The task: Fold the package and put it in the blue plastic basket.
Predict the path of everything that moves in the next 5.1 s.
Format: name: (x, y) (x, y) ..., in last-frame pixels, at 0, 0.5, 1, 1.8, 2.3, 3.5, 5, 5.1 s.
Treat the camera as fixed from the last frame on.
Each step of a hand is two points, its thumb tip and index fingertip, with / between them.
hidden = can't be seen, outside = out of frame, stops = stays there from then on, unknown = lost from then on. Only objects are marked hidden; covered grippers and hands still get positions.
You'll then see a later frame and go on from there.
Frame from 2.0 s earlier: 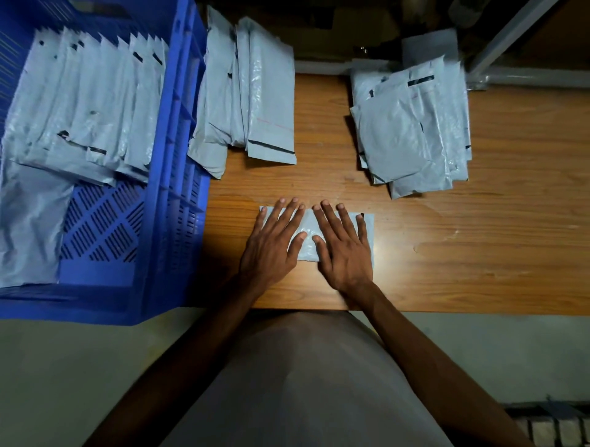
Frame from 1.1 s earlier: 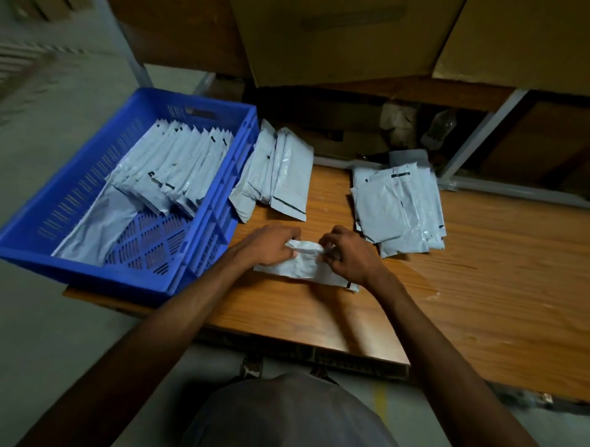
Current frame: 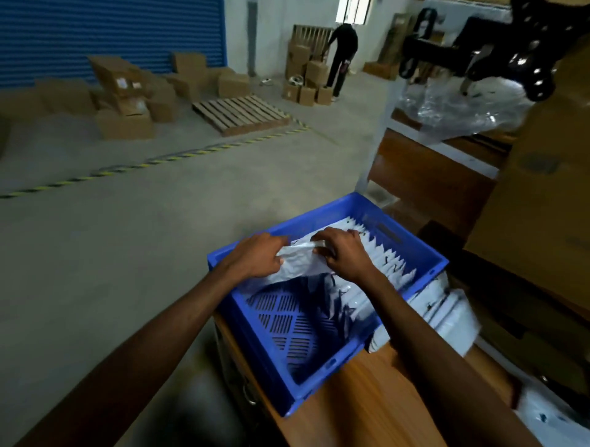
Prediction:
grey plastic mailer package: (293, 264) (270, 257) (279, 264) (274, 273) (275, 273) (267, 281) stops
grey plastic mailer package: (455, 330) (455, 330) (455, 330) (455, 330) (455, 330) (455, 343) outside outside
left hand: (281, 260)/(285, 248) (262, 242)/(264, 234) (267, 263)/(268, 253) (259, 271)/(264, 261) (277, 257)/(281, 247) (430, 356)/(432, 338) outside outside
right hand: (317, 249)/(314, 240) (294, 225)/(288, 222) (295, 247)/(290, 242) (295, 255)/(287, 252) (297, 254)/(292, 248) (456, 362)/(455, 354) outside outside

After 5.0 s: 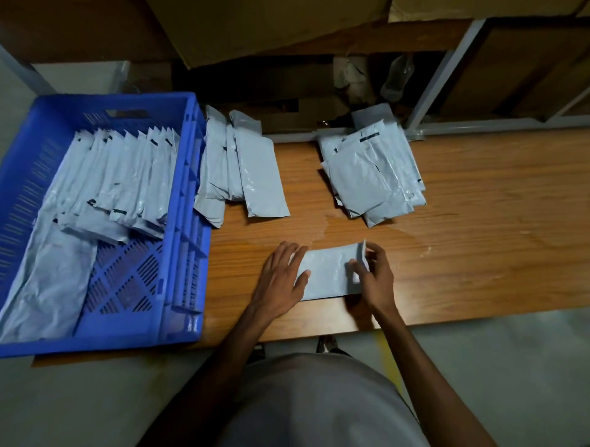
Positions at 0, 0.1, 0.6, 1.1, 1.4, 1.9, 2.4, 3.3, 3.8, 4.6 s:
grey plastic mailer package: (323, 272) (327, 272) (324, 272) (323, 273) (323, 273) (322, 273) (323, 277) (323, 277) (321, 260) (323, 270)
right hand: (352, 261)/(362, 246) (357, 262)/(376, 241) (319, 271)/(322, 246) (324, 267)/(323, 243) (323, 268)/(322, 242) (328, 265)/(328, 242) (336, 271)/(334, 246) (337, 271)/(333, 256) (353, 270)/(345, 256) (333, 272)/(330, 246)

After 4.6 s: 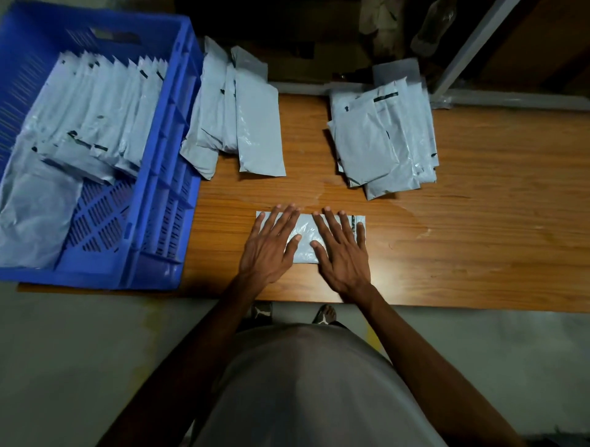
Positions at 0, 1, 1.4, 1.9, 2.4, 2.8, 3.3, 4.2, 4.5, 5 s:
grey plastic mailer package: (311, 238) (312, 238) (303, 243) (304, 239) (304, 238) (305, 239) (304, 242) (308, 249) (303, 247) (304, 246)
left hand: (296, 235)/(295, 208) (289, 239)/(283, 218) (298, 231)/(293, 211) (297, 217)/(294, 189) (296, 218)/(293, 189) (297, 216)/(293, 188) (297, 237)/(293, 209) (285, 256)/(284, 236) (295, 250)/(289, 226) (297, 249)/(292, 219)
right hand: (320, 241)/(322, 213) (318, 241)/(323, 214) (323, 248)/(325, 238) (316, 212)/(319, 187) (317, 212)/(317, 187) (315, 212)/(316, 187) (314, 237)/(317, 209) (321, 252)/(336, 236) (321, 250)/(330, 231) (317, 248)/(321, 220)

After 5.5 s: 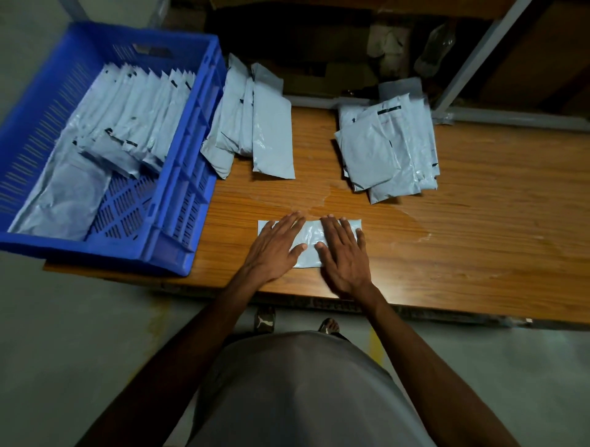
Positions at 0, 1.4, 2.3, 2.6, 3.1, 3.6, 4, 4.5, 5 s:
grey plastic mailer package: (310, 243) (71, 138) (52, 178) (46, 184) (73, 184) (80, 188) (80, 183) (77, 186) (73, 203)
left hand: (304, 242)/(301, 214) (43, 132)/(37, 117) (15, 158)/(9, 158) outside (31, 183)/(32, 176) (30, 189)/(37, 177) (32, 182)/(34, 173) (42, 164)/(38, 157) (134, 121)/(122, 103)
right hand: (324, 242)/(327, 218) (88, 101)/(67, 96) (39, 121)/(28, 120) (26, 127)/(21, 129) (66, 146)/(61, 149) (74, 149)/(66, 151) (77, 153)/(66, 153) (80, 143)/(68, 147) (171, 103)/(157, 87)

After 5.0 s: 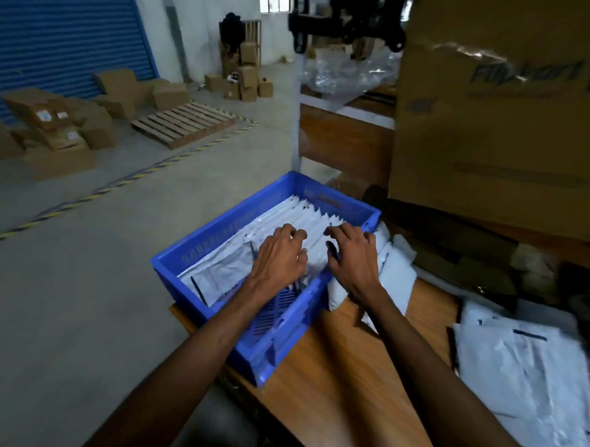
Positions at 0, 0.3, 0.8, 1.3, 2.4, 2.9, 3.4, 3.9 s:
grey plastic mailer package: (395, 281) (395, 281) (394, 295) (393, 388) (385, 401) stops
left hand: (303, 250)/(301, 236) (371, 296)/(371, 281) (383, 322)/(373, 306) (349, 360)/(370, 361) (376, 391)/(383, 362) stops
right hand: (333, 249)/(329, 236) (403, 303)/(400, 289) (419, 354)/(420, 342) (407, 407)/(414, 386) (400, 411)/(415, 385) stops

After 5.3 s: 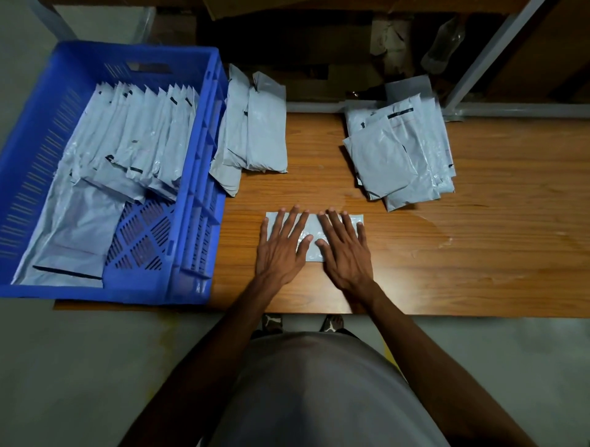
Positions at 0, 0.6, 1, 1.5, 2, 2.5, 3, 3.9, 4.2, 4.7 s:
left hand: (307, 235)/(301, 210) (307, 235)/(301, 210) (307, 235)/(301, 210) (295, 248)/(291, 228) (313, 223)/(309, 201) (312, 219)/(311, 192) (312, 218)/(312, 192) (300, 238)/(296, 213) (300, 238)/(297, 214) (305, 238)/(300, 203)
right hand: (325, 239)/(327, 213) (323, 238)/(326, 211) (323, 238)/(326, 211) (328, 244)/(334, 222) (329, 224)/(336, 204) (330, 221)/(336, 195) (328, 221)/(326, 198) (322, 241)/(324, 215) stops

